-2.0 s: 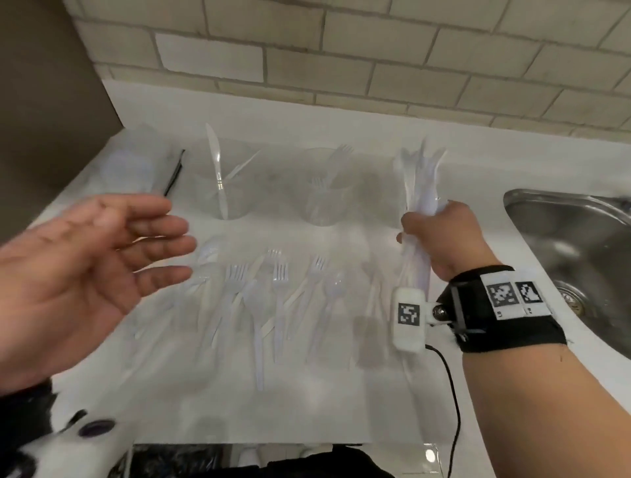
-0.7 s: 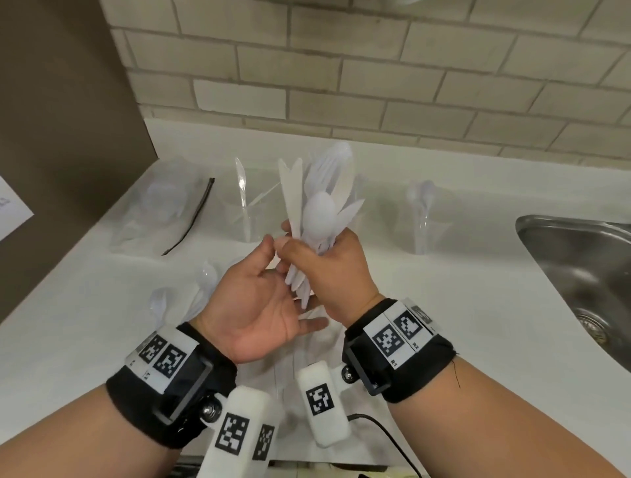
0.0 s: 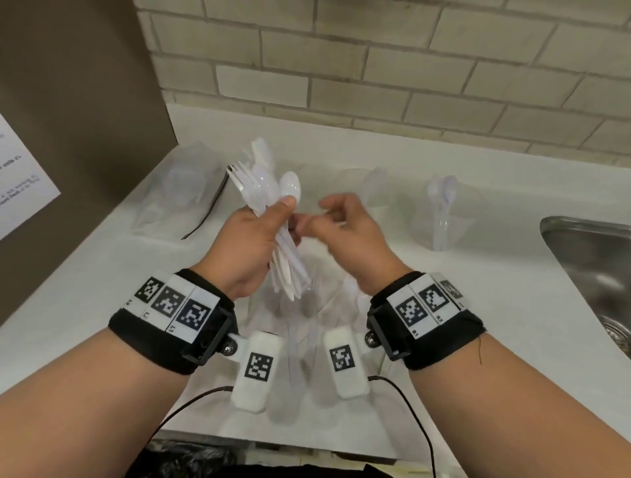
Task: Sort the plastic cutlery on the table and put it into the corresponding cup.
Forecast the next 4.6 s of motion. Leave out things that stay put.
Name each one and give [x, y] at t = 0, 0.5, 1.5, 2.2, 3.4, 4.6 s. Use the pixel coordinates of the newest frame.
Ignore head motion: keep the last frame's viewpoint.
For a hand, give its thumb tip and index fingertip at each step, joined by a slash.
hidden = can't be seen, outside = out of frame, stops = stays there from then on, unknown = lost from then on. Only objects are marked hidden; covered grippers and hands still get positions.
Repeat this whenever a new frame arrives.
bunch of mixed white plastic cutlery: [273, 219] [289, 233] [269, 218] [243, 228] [242, 230] [286, 239]
few white plastic knives: hidden hidden [288, 202] [310, 111] [270, 180] [270, 180]
left hand: [295, 200]/[309, 212] [315, 237]/[306, 216] [294, 231]/[276, 218] [263, 227]/[252, 220] [261, 220]/[256, 214] [308, 239]/[296, 216]
right hand: [294, 220]/[315, 204] [299, 186]/[299, 199] [277, 216]/[298, 235] [332, 94]/[325, 87] [233, 180]/[265, 197] [286, 189]/[285, 195]

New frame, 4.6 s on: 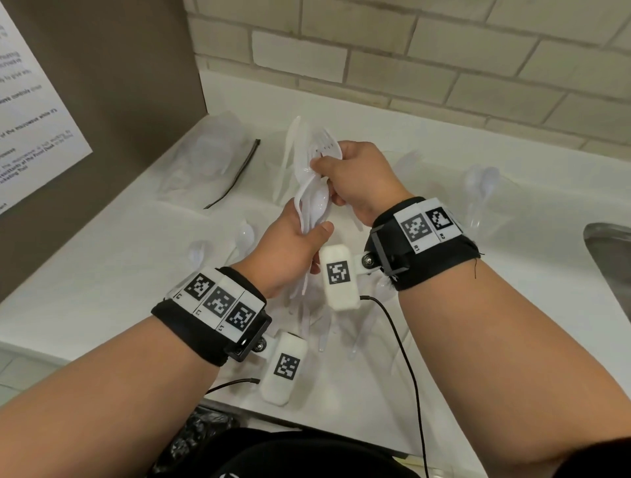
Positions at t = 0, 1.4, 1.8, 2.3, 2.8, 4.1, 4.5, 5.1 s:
bunch of mixed white plastic cutlery: [311, 217] [301, 199] [311, 200] [327, 207] [351, 216] hidden [485, 196] [485, 196]
few white plastic forks: [326, 158] [447, 85] [430, 123] hidden hidden [396, 188] stops
left hand: [333, 219]/[323, 194] [319, 209]/[314, 211] [327, 204]/[322, 207] [334, 207]/[341, 208] [365, 215]/[368, 215] unknown
right hand: [315, 164]/[314, 170] [440, 61]/[462, 35] [417, 109]/[435, 78] [399, 125]/[413, 107] [365, 165]/[342, 172] unknown

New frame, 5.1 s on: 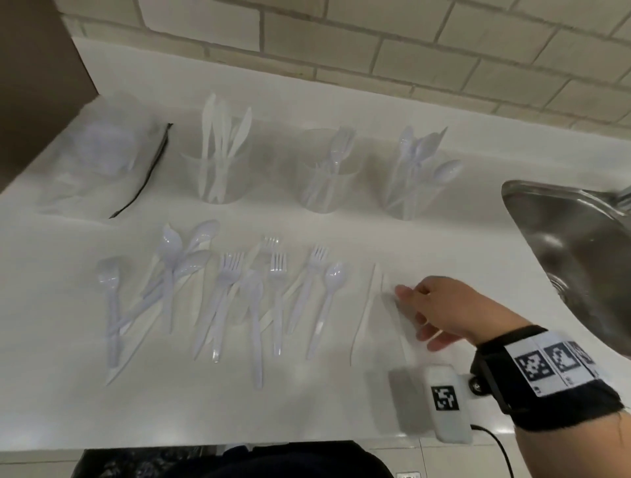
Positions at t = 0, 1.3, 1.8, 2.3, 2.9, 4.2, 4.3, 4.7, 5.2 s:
bunch of plastic forks, knives and spoons: [271, 301] hidden hidden [301, 63] [279, 147] [262, 170] [266, 171] [284, 166] [254, 211]

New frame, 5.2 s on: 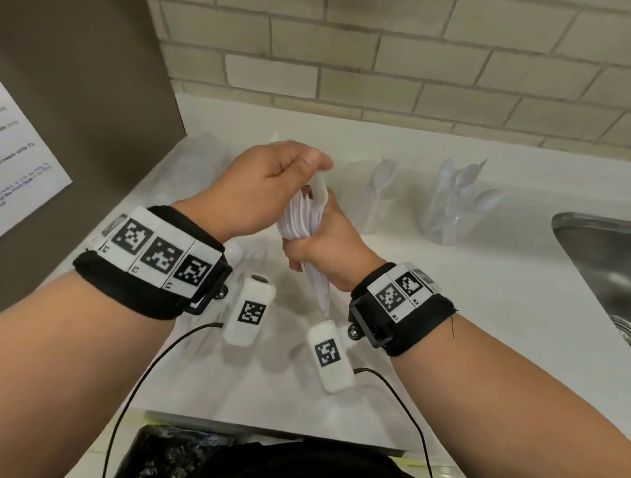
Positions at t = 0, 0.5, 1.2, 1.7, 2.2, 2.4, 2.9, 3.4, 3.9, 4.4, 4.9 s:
bunch of plastic forks, knives and spoons: [308, 225] [310, 203] [283, 186] [279, 189] [284, 190] [288, 192] [294, 199] [291, 195] [295, 195] [290, 196] [291, 191]
small bunch of white plastic knives: hidden hidden hidden hidden hidden [311, 159] [363, 104] [437, 73] [354, 123] [321, 134] [318, 146]
left hand: [314, 154]/[332, 163] [326, 256]/[322, 198] [285, 212]/[276, 208] [279, 215]/[266, 205] [281, 213]/[268, 203] [283, 218]/[272, 209] [288, 223]/[277, 217] [283, 220]/[271, 216] [289, 217]/[277, 213] [283, 220]/[271, 208] [277, 224]/[267, 208]
right hand: [282, 249]/[290, 196] [289, 213]/[288, 186] [270, 156]/[290, 130] [283, 146]/[288, 153] [283, 161]/[290, 150] [299, 148]/[299, 150] [387, 71]/[372, 82] [447, 49]/[429, 45] [327, 119]/[329, 131] [285, 156]/[300, 164] [293, 161]/[304, 171]

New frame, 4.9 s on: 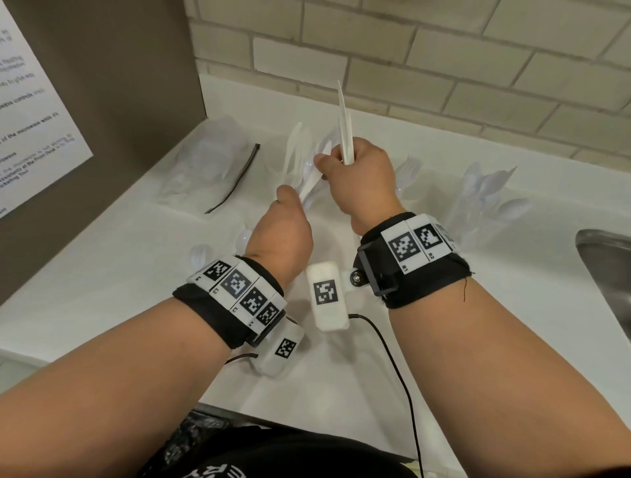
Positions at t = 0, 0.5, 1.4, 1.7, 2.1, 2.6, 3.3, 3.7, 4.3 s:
bunch of plastic forks, knives and spoons: [312, 182] [308, 175] [296, 172] [299, 172] [306, 159] [301, 157] [292, 155] [253, 155] [240, 153]
small bunch of white plastic knives: [346, 138] [363, 133] [382, 93] [400, 94] [378, 102] [363, 92] [350, 81] [374, 40] [302, 140]
left hand: [294, 215]/[285, 199] [289, 208]/[282, 195] [292, 195]/[283, 189] [296, 195]/[286, 191] [302, 192]/[290, 185] [306, 193]/[293, 181] [300, 176]/[288, 178] [261, 177]/[255, 182] [247, 178]/[241, 188]
right hand: [318, 152]/[329, 163] [342, 128]/[342, 142] [365, 61]/[348, 50] [385, 64]/[367, 67] [361, 88]/[348, 92] [344, 78]/[334, 79] [328, 67]/[320, 81] [392, 14]/[375, 25] [285, 113]/[298, 109]

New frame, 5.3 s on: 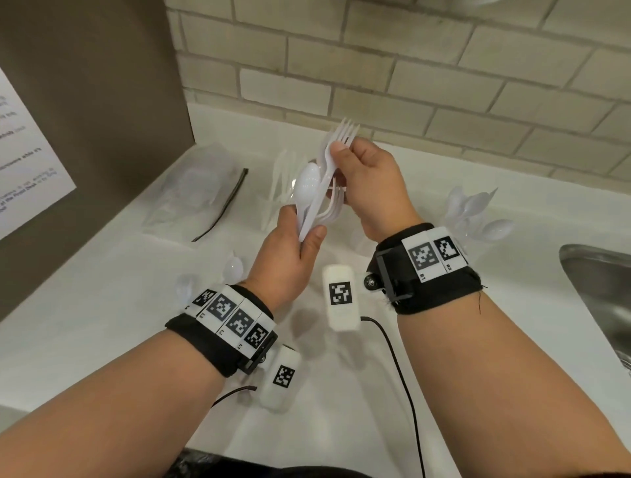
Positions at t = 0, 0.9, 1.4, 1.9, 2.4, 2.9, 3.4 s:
bunch of plastic forks, knives and spoons: [311, 202] [288, 194] [285, 196] [298, 202] [284, 204] [305, 215] [312, 212]
small bunch of white plastic forks: [330, 168] [336, 194] [339, 191] [341, 198] [420, 129] [403, 179] [382, 209]
left hand: [320, 225]/[305, 225] [306, 210]/[293, 212] [294, 207]/[307, 226] [300, 211]/[322, 232] [288, 218]/[305, 236] [310, 230]/[324, 254] [318, 229]/[331, 253]
right hand: [334, 143]/[327, 169] [291, 195]/[313, 199] [330, 173]/[323, 174] [303, 200]/[315, 209] [408, 113]/[423, 100] [371, 164]/[388, 161] [387, 148]/[412, 147]

